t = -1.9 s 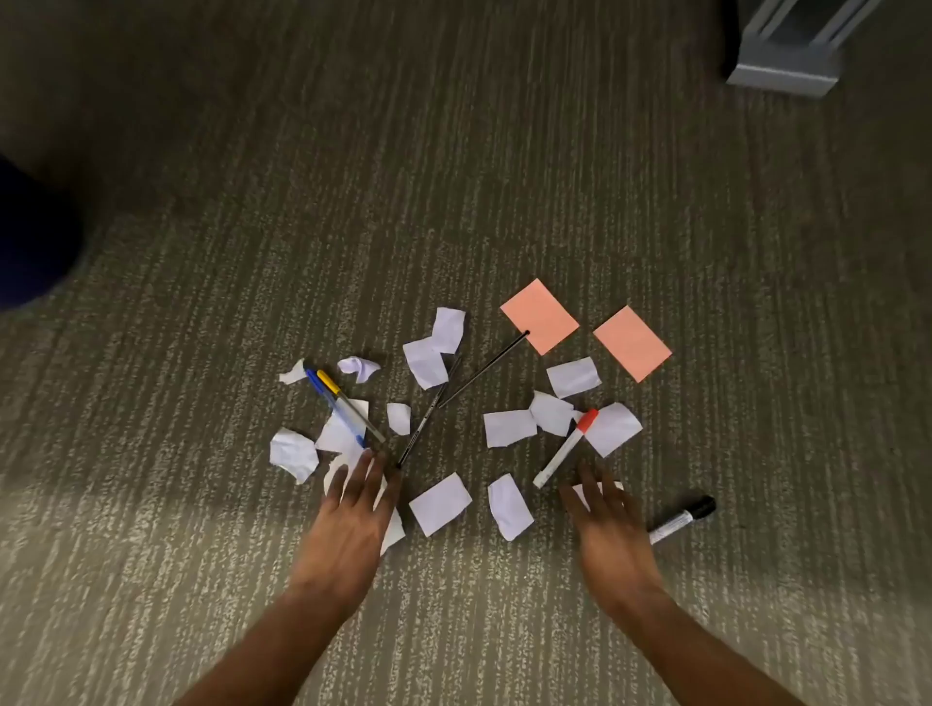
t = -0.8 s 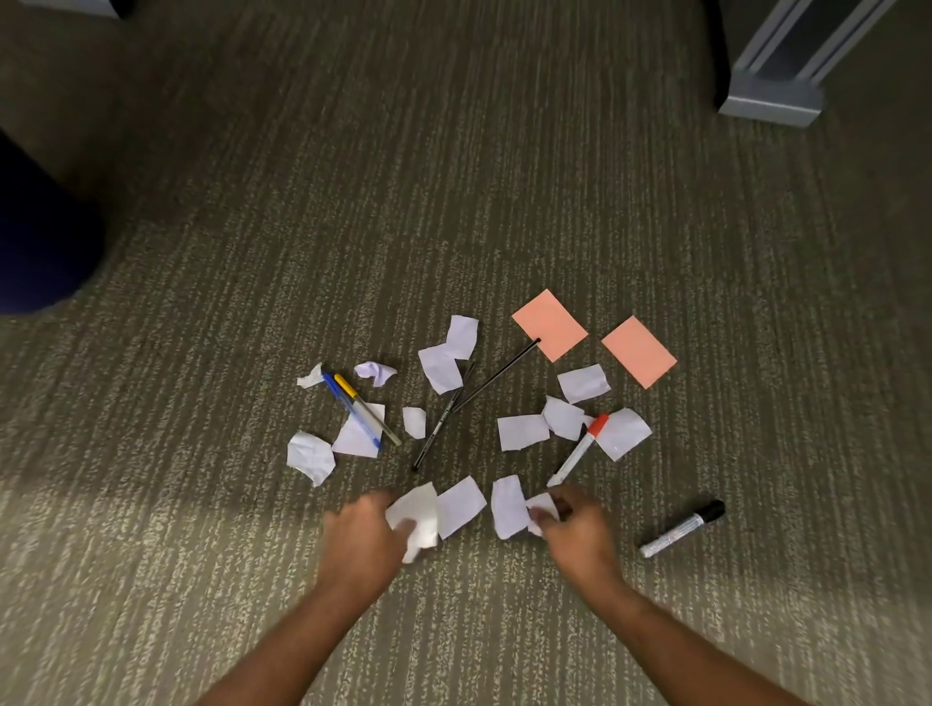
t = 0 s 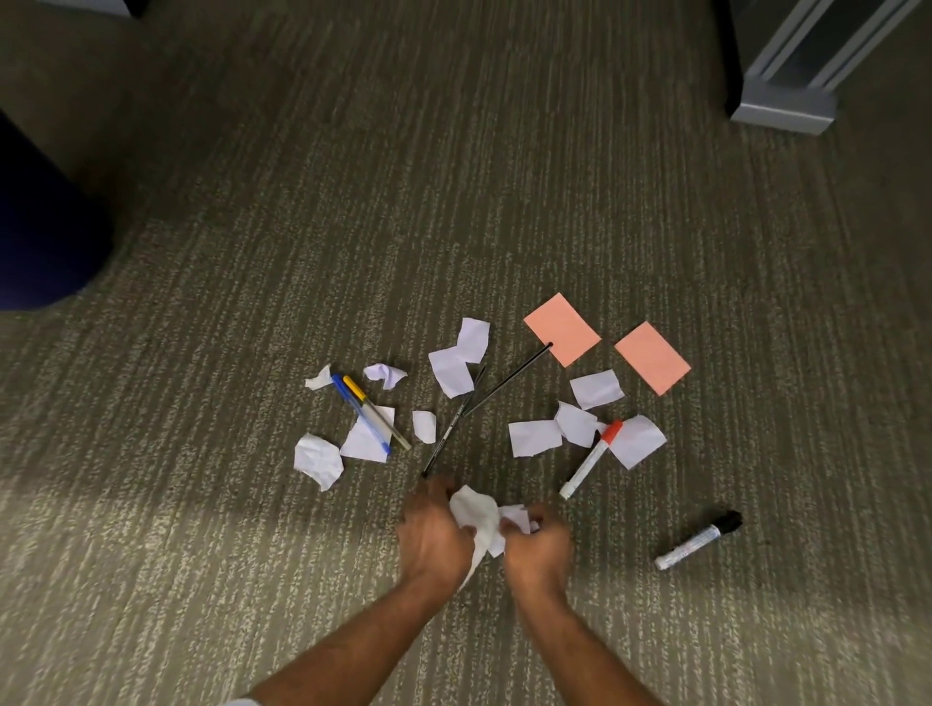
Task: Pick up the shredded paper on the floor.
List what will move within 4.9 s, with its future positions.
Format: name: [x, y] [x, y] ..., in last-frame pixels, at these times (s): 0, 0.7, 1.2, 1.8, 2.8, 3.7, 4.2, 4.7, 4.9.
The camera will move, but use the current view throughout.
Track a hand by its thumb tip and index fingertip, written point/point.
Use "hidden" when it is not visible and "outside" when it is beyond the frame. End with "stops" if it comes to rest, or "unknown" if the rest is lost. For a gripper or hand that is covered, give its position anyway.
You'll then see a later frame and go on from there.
crumpled white paper scraps: [475, 518] [331, 485] [334, 451] [367, 460] [326, 410] [334, 389] [323, 396] [380, 380] [395, 378]
bunch of white paper scraps: [513, 524] [518, 463] [517, 452] [513, 450] [561, 422] [555, 433] [553, 431] [531, 431] [517, 428]
left hand: [464, 525]/[455, 481] [326, 469]/[303, 469] [336, 452]/[335, 425] [376, 442]/[349, 425] [325, 397]/[310, 395] [341, 390]/[338, 376] [334, 390]/[329, 378] [385, 384]/[382, 358] [392, 387]/[382, 369]
right hand: [504, 524]/[510, 515] [522, 452]/[524, 455] [527, 453]/[522, 434] [523, 449]/[518, 411] [559, 427]/[597, 397] [554, 442]/[568, 434] [549, 441]/[562, 431] [529, 442]/[541, 431] [515, 441]/[526, 435]

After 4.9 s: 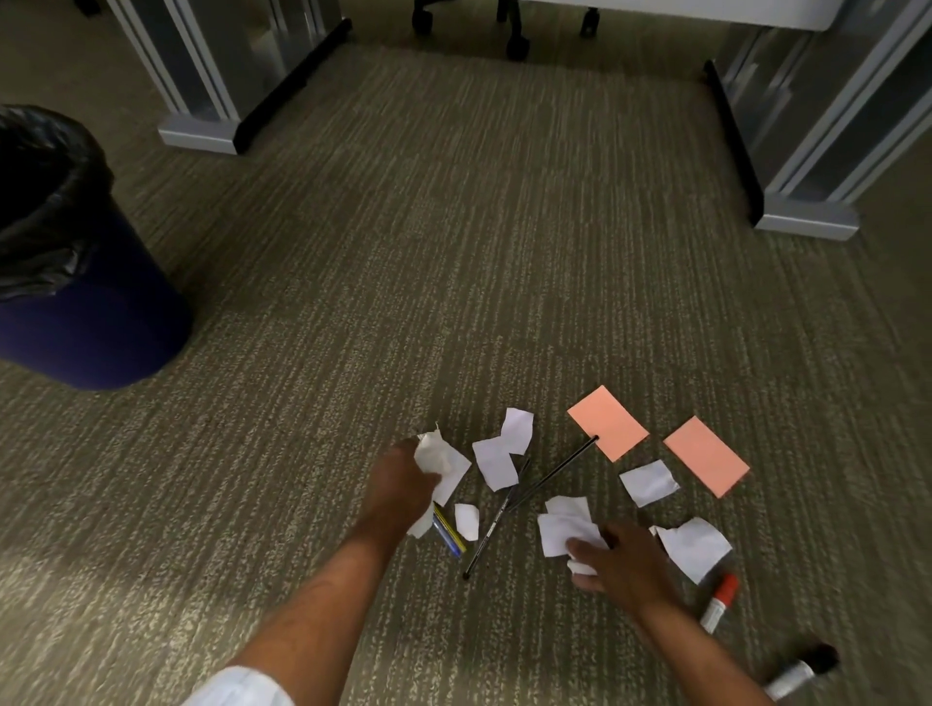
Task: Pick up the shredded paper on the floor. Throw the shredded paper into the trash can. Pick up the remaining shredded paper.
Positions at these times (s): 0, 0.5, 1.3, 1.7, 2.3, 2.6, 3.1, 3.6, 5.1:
crumpled white paper scraps: [440, 469] [464, 513] [450, 524] [219, 424] hidden outside outside outside hidden
bunch of white paper scraps: [568, 530] [596, 537] [559, 526] [476, 408] outside outside outside outside hidden
left hand: [436, 478]/[427, 459] [468, 505]/[450, 503] [458, 519]/[447, 516] [247, 423]/[239, 404] unknown
right hand: [566, 544]/[578, 539] [593, 552]/[604, 541] [554, 544]/[562, 533] [479, 442]/[484, 440] unknown

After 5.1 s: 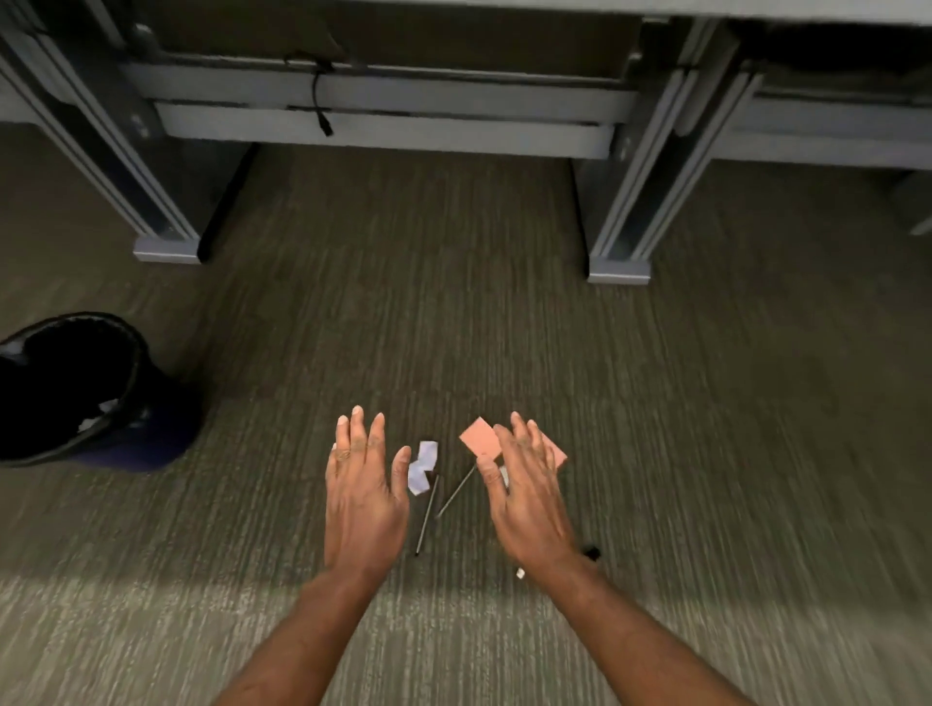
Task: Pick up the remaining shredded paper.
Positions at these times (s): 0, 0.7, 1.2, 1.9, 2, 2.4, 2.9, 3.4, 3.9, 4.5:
small white paper scraps: [422, 467] [422, 467] [422, 467] [422, 467] [422, 467] [422, 467] [422, 467] [424, 469] [423, 451] [421, 446]
torn white paper pieces: [515, 509] [515, 509] [515, 509] [514, 504] [512, 505] [496, 496] [498, 480] stops
left hand: [402, 454]/[378, 416] [411, 487]/[395, 462] [403, 490]/[392, 469] [387, 477]/[372, 470] [389, 480]/[378, 475] [383, 477]/[378, 469] [396, 473]/[402, 473] [413, 477]/[417, 478] [420, 461]/[419, 465] [419, 455]/[419, 461]
right hand: [487, 458]/[496, 422] [521, 507]/[528, 485] [515, 503]/[525, 484] [528, 509]/[534, 488] [524, 509]/[533, 489] [512, 499]/[512, 486] [515, 474]/[514, 471] [496, 483]/[514, 457] [497, 472]/[515, 466] [496, 470]/[507, 473]

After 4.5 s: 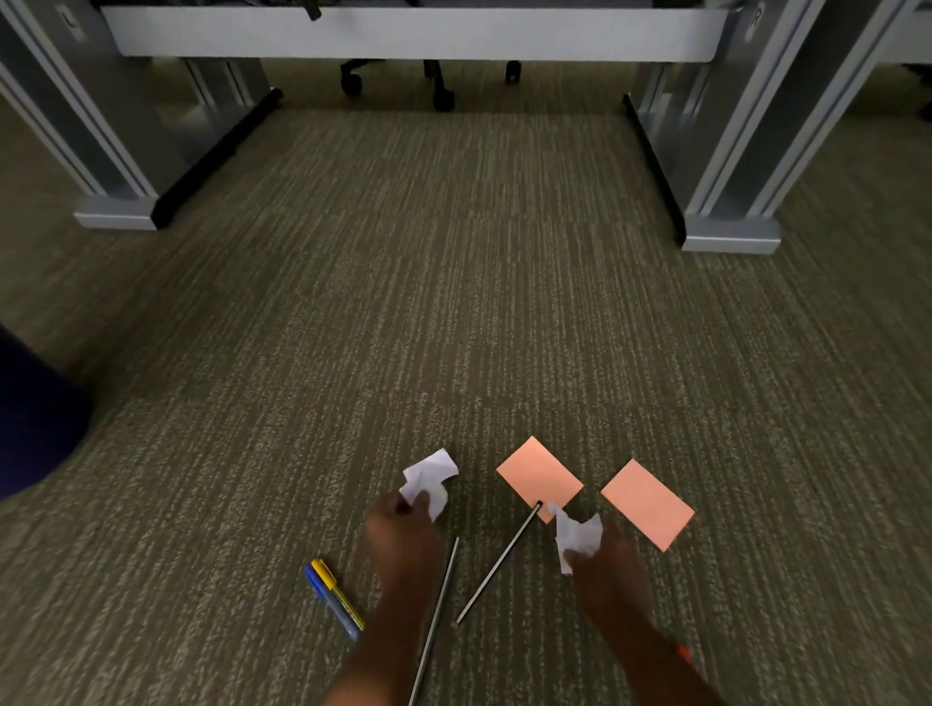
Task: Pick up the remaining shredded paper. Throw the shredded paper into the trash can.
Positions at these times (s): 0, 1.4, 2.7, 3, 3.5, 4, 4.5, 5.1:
small white paper scraps: [428, 480] [440, 476] [364, 512] outside hidden hidden outside outside
torn white paper pieces: [578, 537] [575, 537] [502, 548] [174, 516] hidden hidden outside outside
left hand: [422, 496]/[421, 507] [430, 498]/[421, 480] [346, 542]/[339, 533] outside unknown
right hand: [564, 530]/[581, 538] [558, 533]/[582, 533] [509, 560]/[520, 533] [174, 548]/[226, 478] unknown

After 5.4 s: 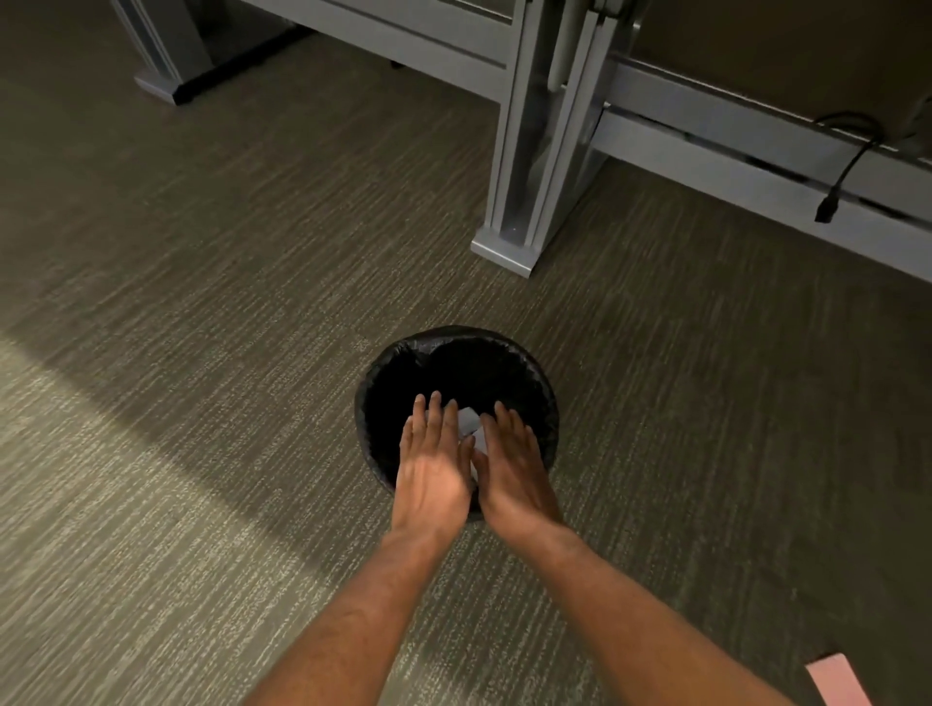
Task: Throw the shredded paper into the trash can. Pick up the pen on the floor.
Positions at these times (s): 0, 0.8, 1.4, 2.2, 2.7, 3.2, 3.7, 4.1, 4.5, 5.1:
left hand: [465, 433]/[445, 396] [820, 643]/[744, 548] outside outside outside outside outside outside outside outside
right hand: [477, 446]/[490, 406] [925, 686]/[915, 596] outside outside outside outside outside outside outside outside

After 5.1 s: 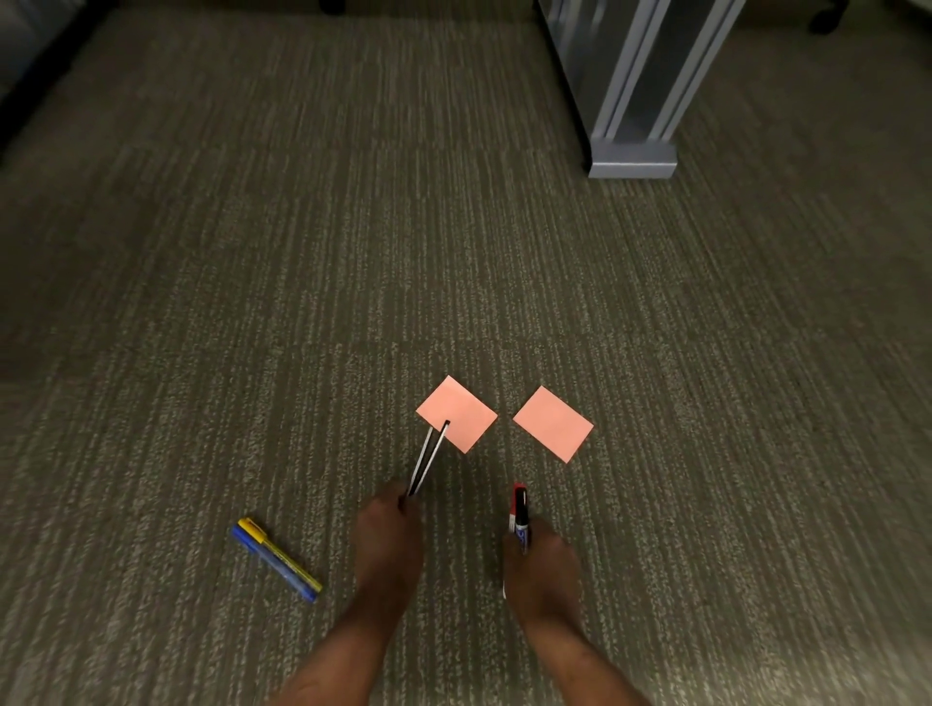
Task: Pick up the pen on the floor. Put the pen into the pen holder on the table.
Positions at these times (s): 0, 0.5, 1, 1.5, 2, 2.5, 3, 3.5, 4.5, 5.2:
red-capped marker: [513, 518] [456, 474] hidden hidden hidden hidden hidden hidden hidden hidden
black-capped marker: [521, 524] [483, 488] hidden hidden hidden hidden hidden hidden hidden hidden
black striped pencil: [418, 464] [311, 434] hidden hidden hidden hidden hidden hidden hidden hidden
black striped pencil: [431, 459] [345, 412] hidden hidden hidden hidden hidden hidden hidden hidden
left hand: [407, 501]/[417, 499] [340, 507]/[351, 465] unknown
right hand: [515, 529]/[514, 533] [452, 504]/[454, 490] unknown

